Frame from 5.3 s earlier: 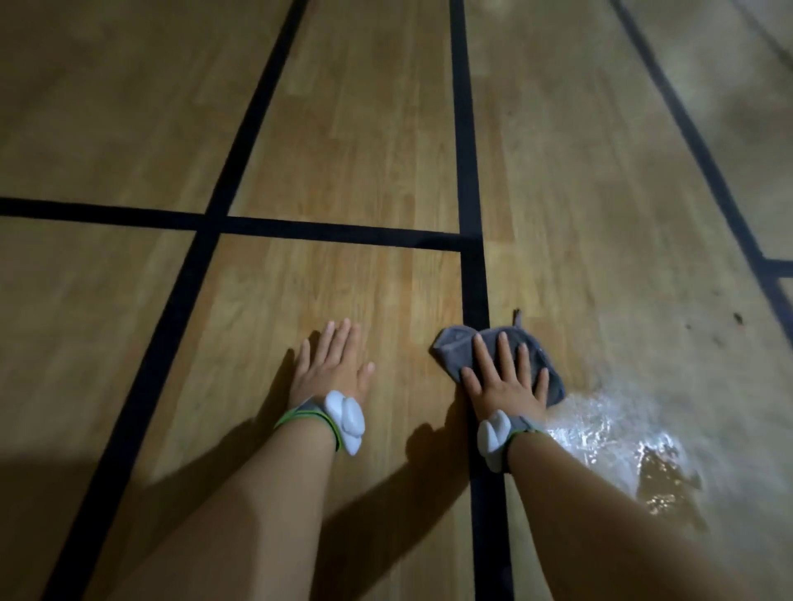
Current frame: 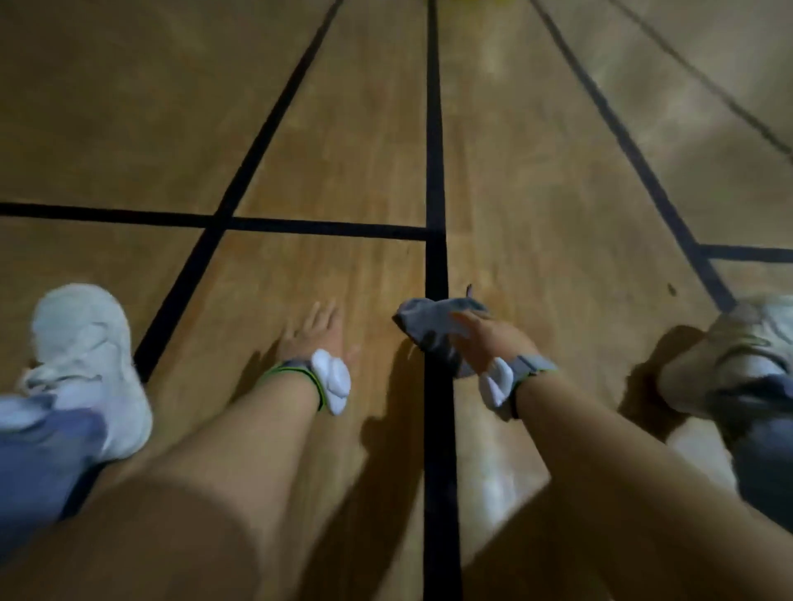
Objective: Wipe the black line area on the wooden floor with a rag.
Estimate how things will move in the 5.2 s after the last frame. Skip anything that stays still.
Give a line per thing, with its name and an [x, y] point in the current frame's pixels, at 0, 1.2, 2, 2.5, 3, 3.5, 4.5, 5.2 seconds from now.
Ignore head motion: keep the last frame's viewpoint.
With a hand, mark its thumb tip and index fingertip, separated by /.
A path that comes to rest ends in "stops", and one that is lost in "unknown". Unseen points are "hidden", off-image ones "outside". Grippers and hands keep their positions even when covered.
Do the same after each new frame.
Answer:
gray cleaning rag: [444, 330] [472, 284] [475, 286] [433, 305] [496, 312] [413, 326] [407, 369] [505, 371]
left hand: [355, 340]/[340, 301] [377, 292]/[363, 265] [379, 289]/[367, 264] [378, 292]/[368, 269] [345, 314]/[333, 289] [343, 319]/[331, 298] [339, 359]/[327, 328] [342, 359]/[328, 331]
right hand: [453, 333]/[450, 309] [445, 281]/[455, 257] [451, 283]/[458, 260] [404, 304]/[412, 282] [468, 308]/[478, 285] [381, 328]/[392, 304] [374, 375]/[383, 341] [474, 365]/[492, 340]

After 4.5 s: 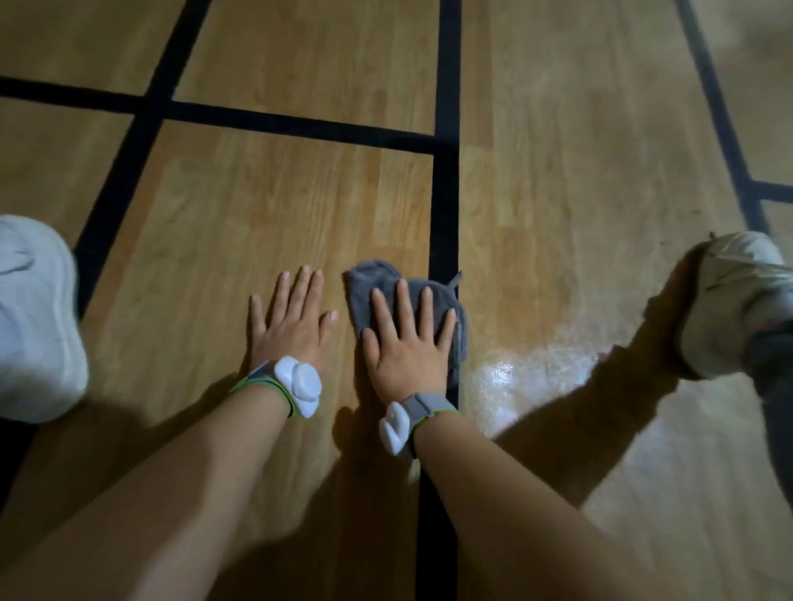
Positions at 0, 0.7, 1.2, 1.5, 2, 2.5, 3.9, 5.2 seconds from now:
gray cleaning rag: [406, 322] [519, 328] [407, 362] [485, 363] [472, 389] [474, 421] [416, 454] [542, 493]
left hand: [325, 306]/[310, 267] [329, 308]/[312, 270] [320, 312]/[308, 273] [328, 367]/[306, 324] [327, 394]/[306, 345] [328, 391]/[305, 343] [308, 422]/[299, 374] [316, 485]/[298, 431]
right hand: [368, 328]/[380, 287] [484, 319]/[507, 290] [367, 378]/[377, 336] [451, 369]/[464, 328] [431, 388]/[454, 348] [430, 426]/[451, 379] [375, 470]/[389, 415] [499, 495]/[523, 449]

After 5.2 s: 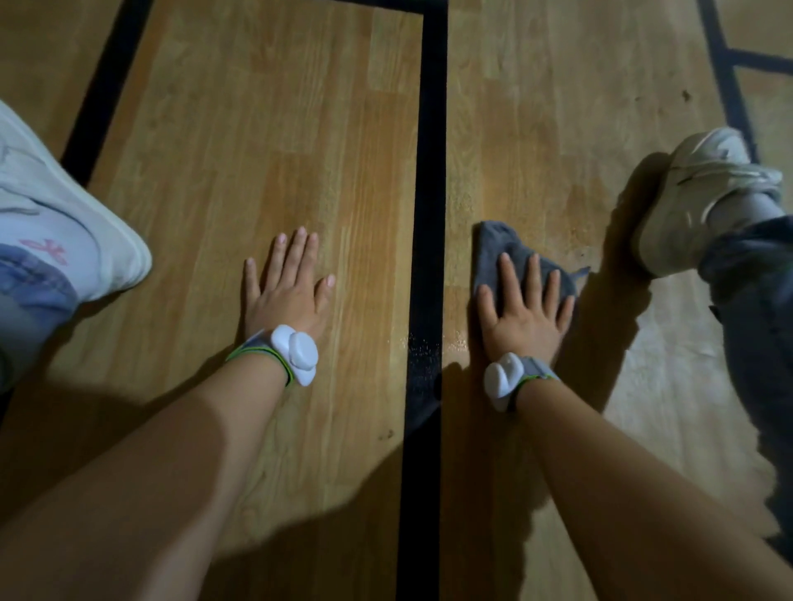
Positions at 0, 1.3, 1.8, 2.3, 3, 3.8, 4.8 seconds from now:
gray cleaning rag: [520, 286] [473, 340] [476, 339] [415, 359] [497, 374] [511, 419] [411, 481]
left hand: [324, 275]/[307, 232] [325, 304]/[311, 259] [336, 345]/[317, 294] [296, 380]/[288, 333] [293, 379]/[286, 330] [290, 400]/[275, 351] [283, 451]/[267, 397]
right hand: [484, 289]/[505, 255] [427, 343]/[457, 306] [427, 344]/[457, 304] [368, 368]/[390, 321] [459, 377]/[484, 339] [471, 428]/[496, 386] [367, 500]/[387, 441]

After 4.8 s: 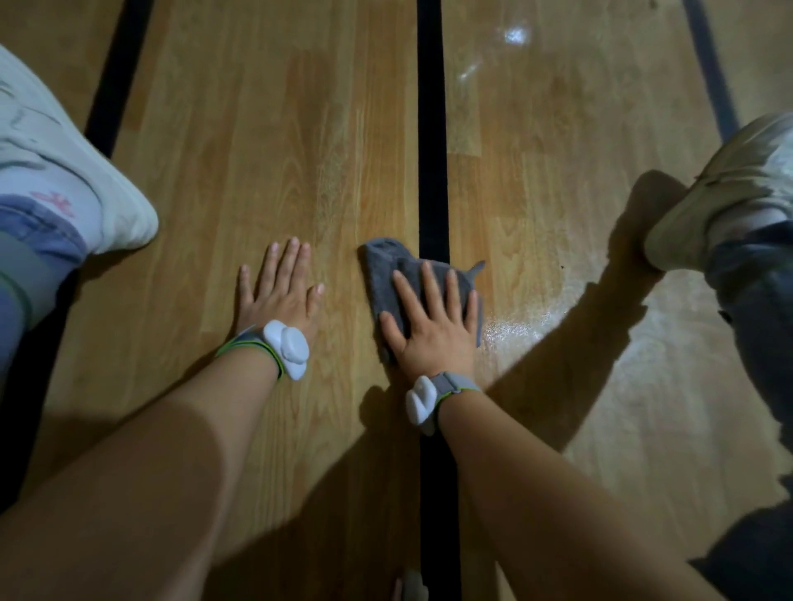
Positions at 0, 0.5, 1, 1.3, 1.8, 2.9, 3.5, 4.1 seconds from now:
gray cleaning rag: [423, 299] [511, 302] [516, 304] [513, 304] [391, 349] [390, 394] [515, 379] [379, 442]
left hand: [314, 281]/[297, 240] [314, 279]/[297, 240] [315, 281]/[298, 241] [314, 281]/[297, 241] [299, 287]/[290, 247] [305, 360]/[286, 316] [307, 363]/[288, 318] [287, 375]/[269, 330]
right hand: [386, 313]/[400, 271] [476, 305]/[504, 273] [477, 305]/[506, 272] [476, 306]/[504, 276] [349, 366]/[364, 321] [342, 417]/[364, 371] [479, 382]/[509, 344] [341, 466]/[359, 407]

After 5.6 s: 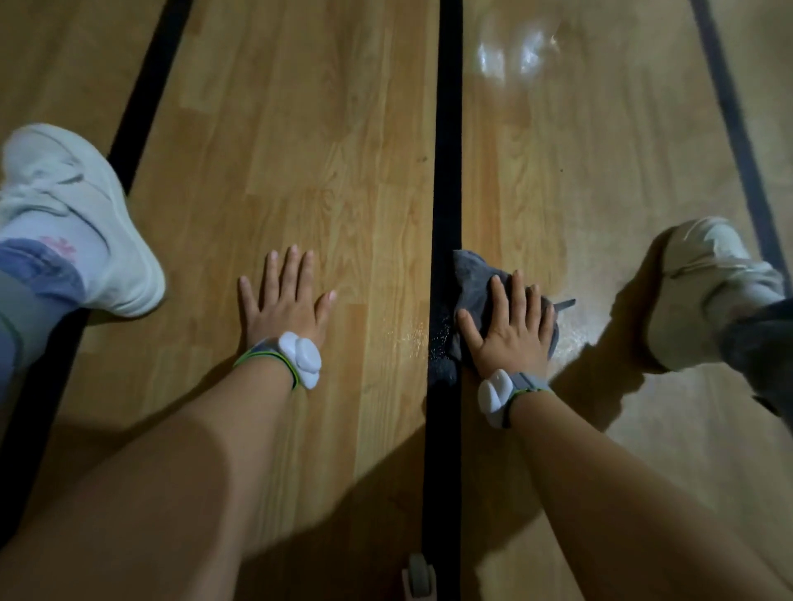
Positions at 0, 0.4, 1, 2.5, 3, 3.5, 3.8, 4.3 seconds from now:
gray cleaning rag: [499, 310] [434, 316] [513, 323] [436, 370] [478, 384] [505, 398] [458, 408] [460, 413]
left hand: [328, 289]/[302, 248] [326, 288]/[305, 247] [326, 288]/[304, 250] [317, 339]/[299, 297] [317, 342]/[298, 299] [317, 384]/[297, 335] stops
right hand: [466, 308]/[499, 275] [394, 322]/[428, 282] [486, 328]/[519, 293] [396, 380]/[425, 339] [443, 397]/[462, 358] [468, 397]/[501, 361] [415, 420]/[444, 374] [413, 422]/[441, 375]

